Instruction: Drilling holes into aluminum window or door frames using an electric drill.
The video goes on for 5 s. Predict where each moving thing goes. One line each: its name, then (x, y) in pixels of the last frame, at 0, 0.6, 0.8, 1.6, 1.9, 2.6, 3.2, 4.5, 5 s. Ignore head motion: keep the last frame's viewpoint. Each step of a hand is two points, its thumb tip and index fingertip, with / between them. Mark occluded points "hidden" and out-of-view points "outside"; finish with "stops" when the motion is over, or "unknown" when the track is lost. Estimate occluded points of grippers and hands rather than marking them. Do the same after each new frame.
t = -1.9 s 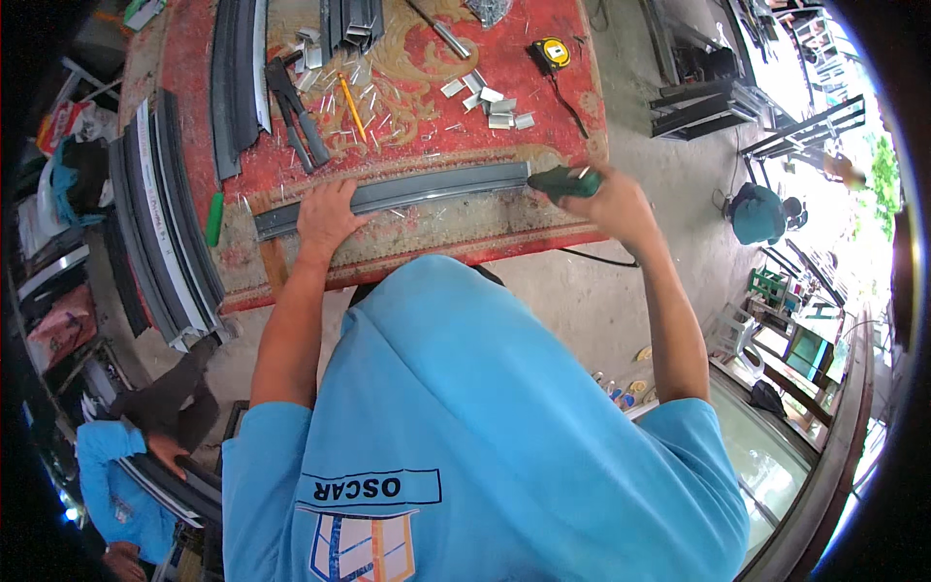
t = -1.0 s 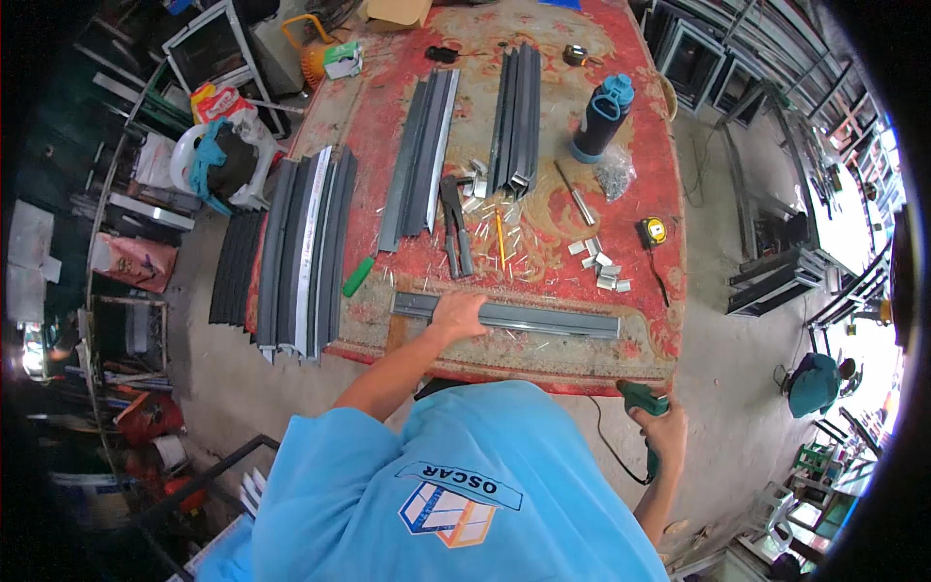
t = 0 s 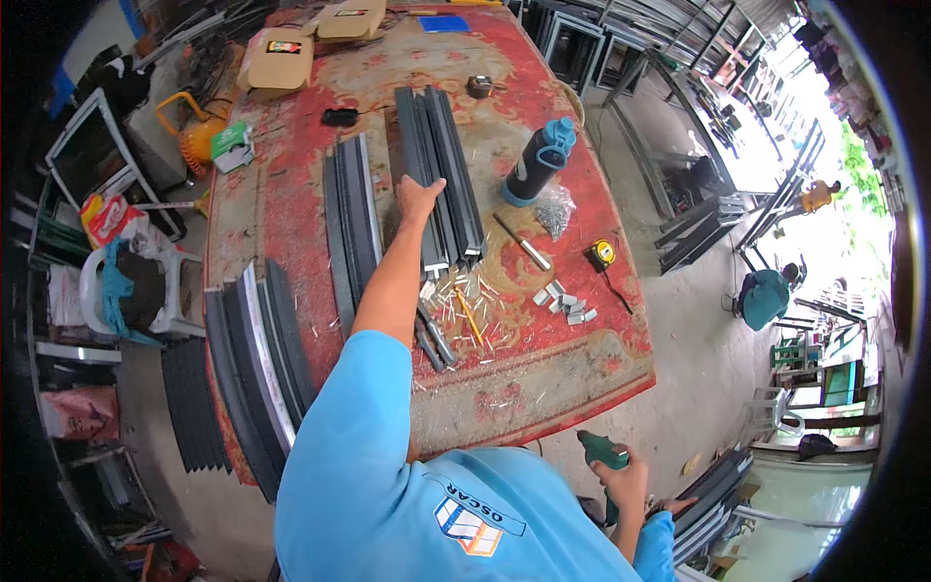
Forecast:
green electric drill: (605, 454) (595, 422) (588, 418) (592, 433) (589, 424) (588, 433) (596, 449) (449, 437) (436, 435)
gray aluminum frame profile: (336, 240) (337, 233) (340, 249) (325, 262) (300, 234) (313, 270) (478, 345) (480, 400) (472, 399)
left hand: (443, 182)/(409, 176) (376, 245)/(352, 230) (342, 243)/(326, 233) (326, 263)/(331, 267) (328, 259)/(303, 250) (334, 286)/(294, 258) (456, 369)/(467, 318) (497, 395)/(501, 378) (492, 397)/(498, 379)
right hand: (594, 467)/(613, 451) (587, 439)/(607, 418) (582, 434)/(602, 408) (582, 447)/(603, 419) (582, 441)/(603, 413) (578, 450)/(598, 422) (591, 465)/(610, 437) (467, 458)/(453, 418) (453, 451)/(435, 412)

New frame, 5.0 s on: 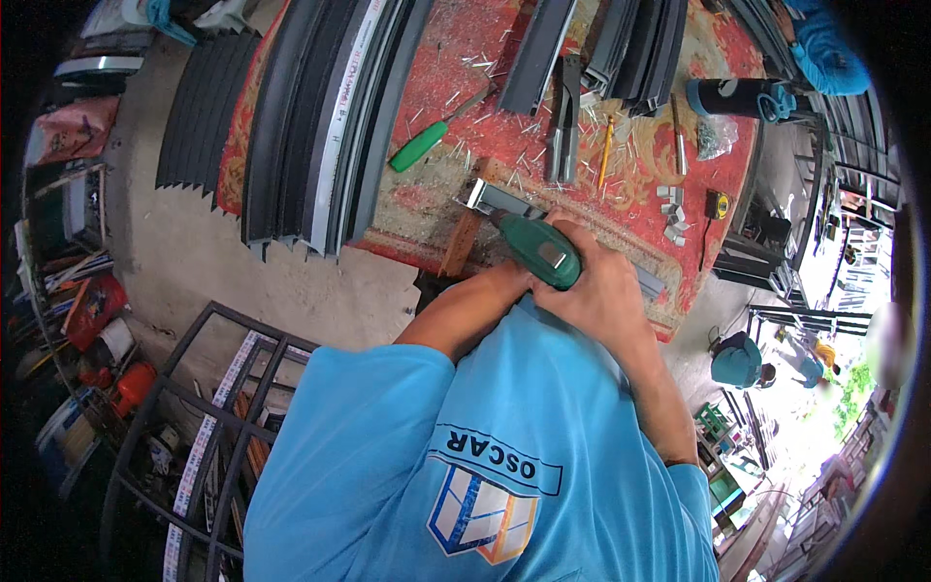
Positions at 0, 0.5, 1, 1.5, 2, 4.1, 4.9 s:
green electric drill: (540, 249) (521, 244) (509, 239) (514, 245) (544, 223) (553, 173) (722, 303)
left hand: (575, 245)/(588, 232) (578, 240)/(593, 230) (568, 226)/(586, 219) (567, 212)/(588, 209) (573, 204)/(596, 203) (594, 241)/(614, 213) (570, 266)/(591, 225)
right hand: (547, 279)/(557, 222) (521, 284)/(541, 232) (518, 276)/(531, 217) (515, 279)/(530, 218) (551, 256)/(563, 201) (542, 200)/(554, 163) (714, 309)/(720, 299)

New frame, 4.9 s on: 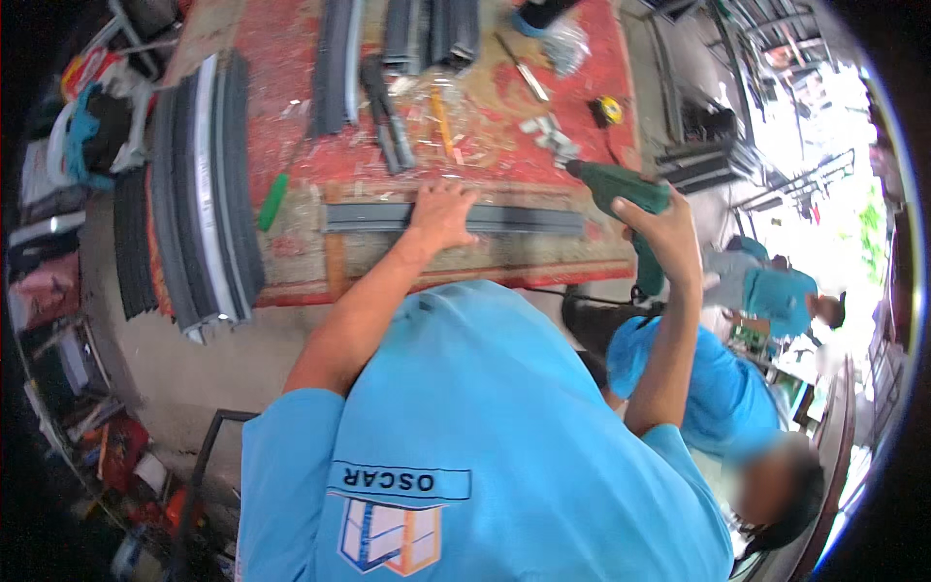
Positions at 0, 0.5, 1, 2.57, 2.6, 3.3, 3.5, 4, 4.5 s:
green electric drill: (628, 195) (638, 240) (630, 235) (626, 232) (626, 232) (624, 215) (625, 213) (621, 219) (615, 224)
left hand: (472, 244)/(474, 195) (491, 239)/(483, 210) (487, 240)/(481, 210) (491, 240)/(483, 210) (491, 240)/(483, 210) (490, 240)/(484, 211) (487, 241)/(482, 211) (490, 241)/(481, 214) (494, 237)/(483, 206)
right hand: (617, 205)/(630, 194) (636, 255)/(644, 239) (632, 252)/(638, 234) (629, 251)/(635, 231) (628, 250)/(636, 231) (625, 232)/(629, 214) (627, 227)/(634, 222) (626, 234)/(628, 219) (623, 246)/(625, 217)

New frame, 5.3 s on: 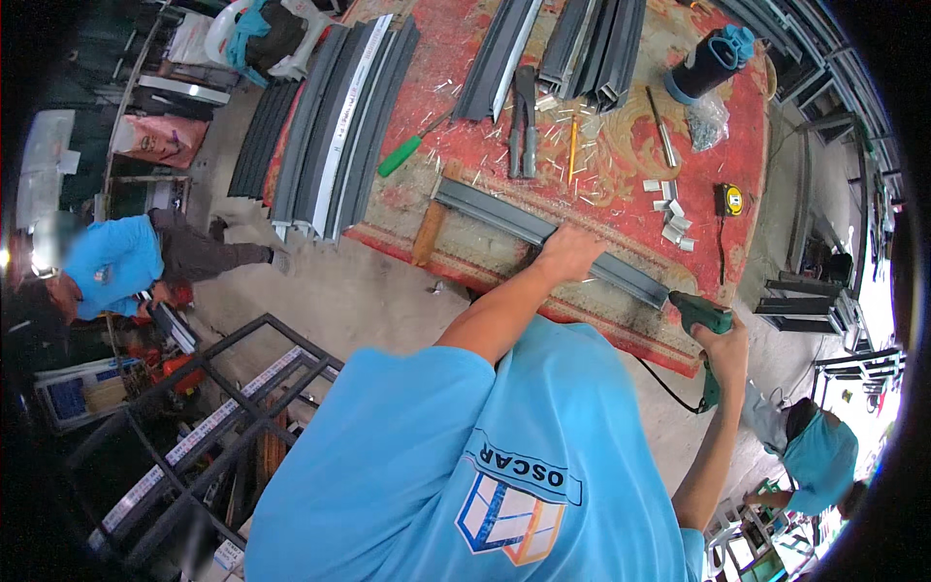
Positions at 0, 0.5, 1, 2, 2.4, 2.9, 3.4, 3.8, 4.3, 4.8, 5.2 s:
green electric drill: (704, 316) (711, 357) (699, 347) (693, 339) (701, 335) (669, 339) (687, 305) (702, 311) (662, 408) (640, 376) (640, 345)
gray aluminum frame profile: (560, 244) (561, 245) (566, 247) (565, 247) (566, 248) (568, 251) (578, 251) (583, 251) (568, 250) (544, 152) (473, 103)
left hand: (584, 270)/(590, 253) (586, 278)/(589, 252) (579, 278)/(587, 246) (578, 277)/(585, 247) (576, 277)/(584, 248) (577, 279)/(582, 250) (573, 265)/(574, 235) (574, 258)/(578, 225) (549, 262)/(560, 231) (532, 191)/(525, 143) (477, 127)/(475, 95)
right hand: (695, 333)/(710, 316) (703, 371)/(717, 360) (691, 364)/(708, 343) (686, 358)/(703, 340) (697, 345)/(707, 337) (658, 368)/(684, 334) (667, 326)/(683, 321) (679, 327)/(693, 322) (653, 407)/(668, 406) (630, 378)/(649, 374) (621, 352)/(651, 354)

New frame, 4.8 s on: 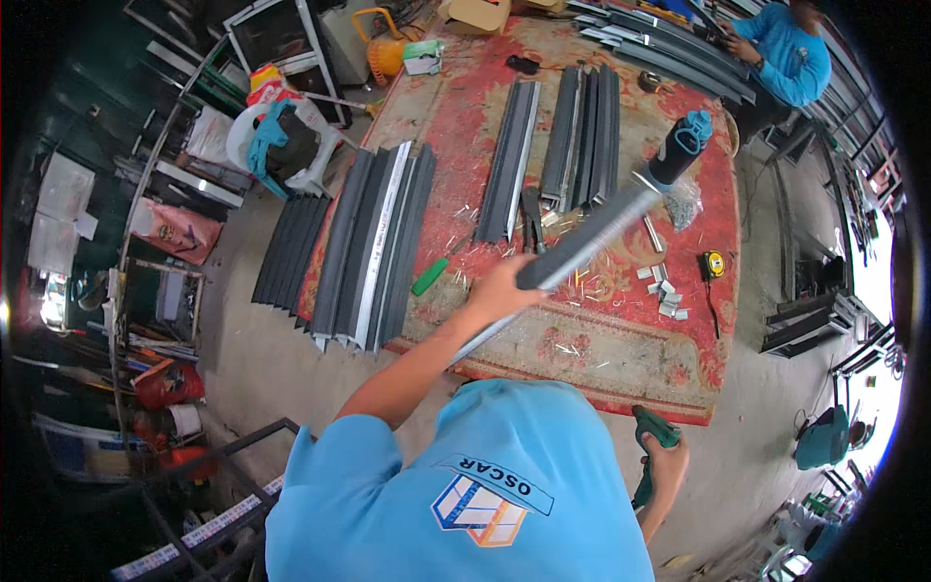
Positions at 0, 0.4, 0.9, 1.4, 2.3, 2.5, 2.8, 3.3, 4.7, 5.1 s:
green electric drill: (656, 432) (651, 407) (635, 386) (650, 375) (644, 379) (645, 378) (642, 384) (631, 386) (647, 424) (625, 361)
gray aluminum frame profile: (553, 266) (488, 228) (563, 142) stops
gray aluminum frame profile: (499, 160) (499, 160) (499, 160) (512, 150) (435, 43) (434, 63) (435, 43) (510, 122) (567, 333) (562, 334)
left hand: (545, 299)/(534, 258) (492, 247)/(486, 217) (587, 148)/(566, 127) (520, 156)/(498, 142) (460, 58)/(440, 49) (474, 110)/(458, 105) (473, 100)/(459, 98) (522, 124)/(522, 117) (570, 351)/(585, 324) (570, 354)/(574, 323)
right hand: (648, 435)/(664, 429) (636, 416)/(663, 412) (620, 392)/(648, 388) (640, 380)/(659, 376) (633, 387)/(654, 383) (632, 387)/(653, 381) (631, 389)/(653, 382) (618, 393)/(644, 386) (633, 433)/(657, 425) (608, 382)/(645, 353)

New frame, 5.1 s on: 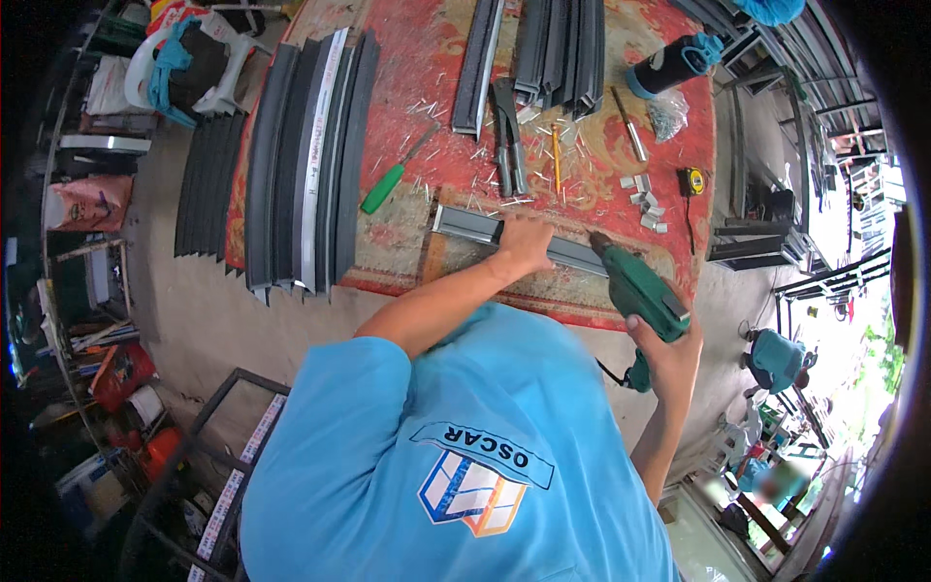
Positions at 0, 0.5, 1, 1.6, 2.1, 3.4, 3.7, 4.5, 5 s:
green electric drill: (642, 291) (494, 257) (488, 250) (487, 252) (474, 264) (470, 251) (483, 231) stops
left hand: (547, 265)/(549, 231) (551, 253)/(544, 248) (554, 264)/(549, 255) (557, 267)/(554, 252) (557, 264)/(555, 244) (554, 268)/(556, 242) (558, 264)/(559, 237) (562, 260)/(559, 234) (567, 256)/(562, 230)
right hand: (630, 317)/(658, 281) (499, 289)/(512, 236) (492, 278)/(504, 231) (491, 281)/(504, 233) (482, 297)/(491, 241) (480, 282)/(487, 231) (489, 262)/(495, 206) (487, 251)/(493, 202) (485, 251)/(495, 202)

